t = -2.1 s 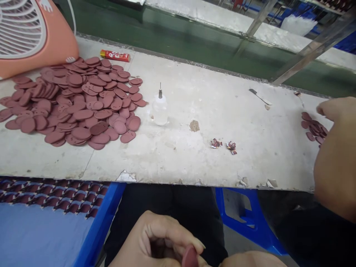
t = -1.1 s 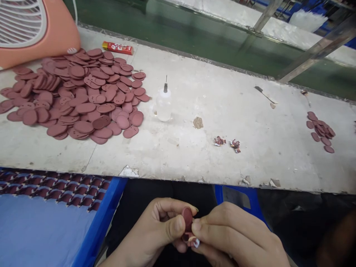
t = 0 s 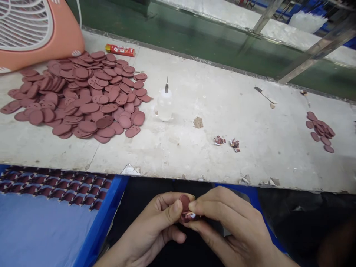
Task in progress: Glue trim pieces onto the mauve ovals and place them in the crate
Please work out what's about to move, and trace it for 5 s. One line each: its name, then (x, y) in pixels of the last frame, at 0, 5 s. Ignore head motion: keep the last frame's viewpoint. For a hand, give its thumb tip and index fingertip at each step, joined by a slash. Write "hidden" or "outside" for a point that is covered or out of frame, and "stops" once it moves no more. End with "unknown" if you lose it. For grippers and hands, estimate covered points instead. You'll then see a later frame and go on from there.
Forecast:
left hand: (186, 201)/(192, 209) (39, 190)/(36, 181)
right hand: (195, 224)/(193, 210) (185, 139)/(190, 126)

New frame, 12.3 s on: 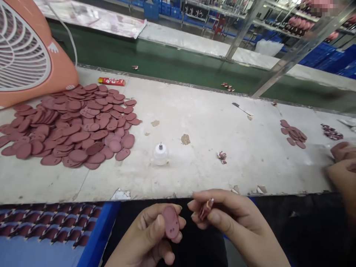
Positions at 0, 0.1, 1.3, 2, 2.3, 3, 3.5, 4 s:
mauve oval piece: hidden (172, 226) (170, 225) (171, 226) (171, 238) (172, 234) (172, 228) (171, 227)
small maroon and white trim piece: (206, 210) (198, 217) (178, 225) (177, 231) (179, 253) (180, 250) (179, 239) (177, 239)
right hand: (206, 212)/(198, 199) (196, 224)/(192, 211) (179, 234)/(176, 228) (179, 238)/(175, 233) (182, 264)/(173, 252) (182, 257)/(173, 249) (182, 242)/(178, 239) (182, 240)/(177, 236)

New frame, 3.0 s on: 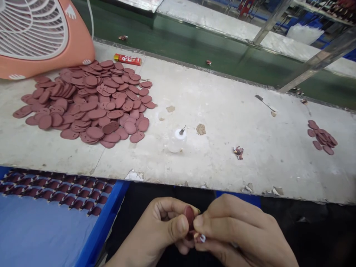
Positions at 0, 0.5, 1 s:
small maroon and white trim piece: (199, 237) (196, 226) (195, 226)
left hand: (195, 219)/(198, 225) (192, 210)/(195, 219) (192, 210)/(196, 218)
right hand: (199, 244)/(194, 236) (199, 230)/(196, 226) (198, 228)/(195, 224)

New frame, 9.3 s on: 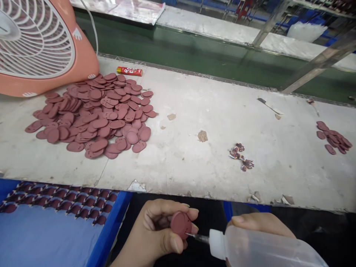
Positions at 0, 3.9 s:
mauve oval piece: (181, 225) (204, 238)
small maroon and white trim piece: (239, 148) (239, 241)
left hand: (186, 246)/(183, 209) (208, 245)/(207, 226)

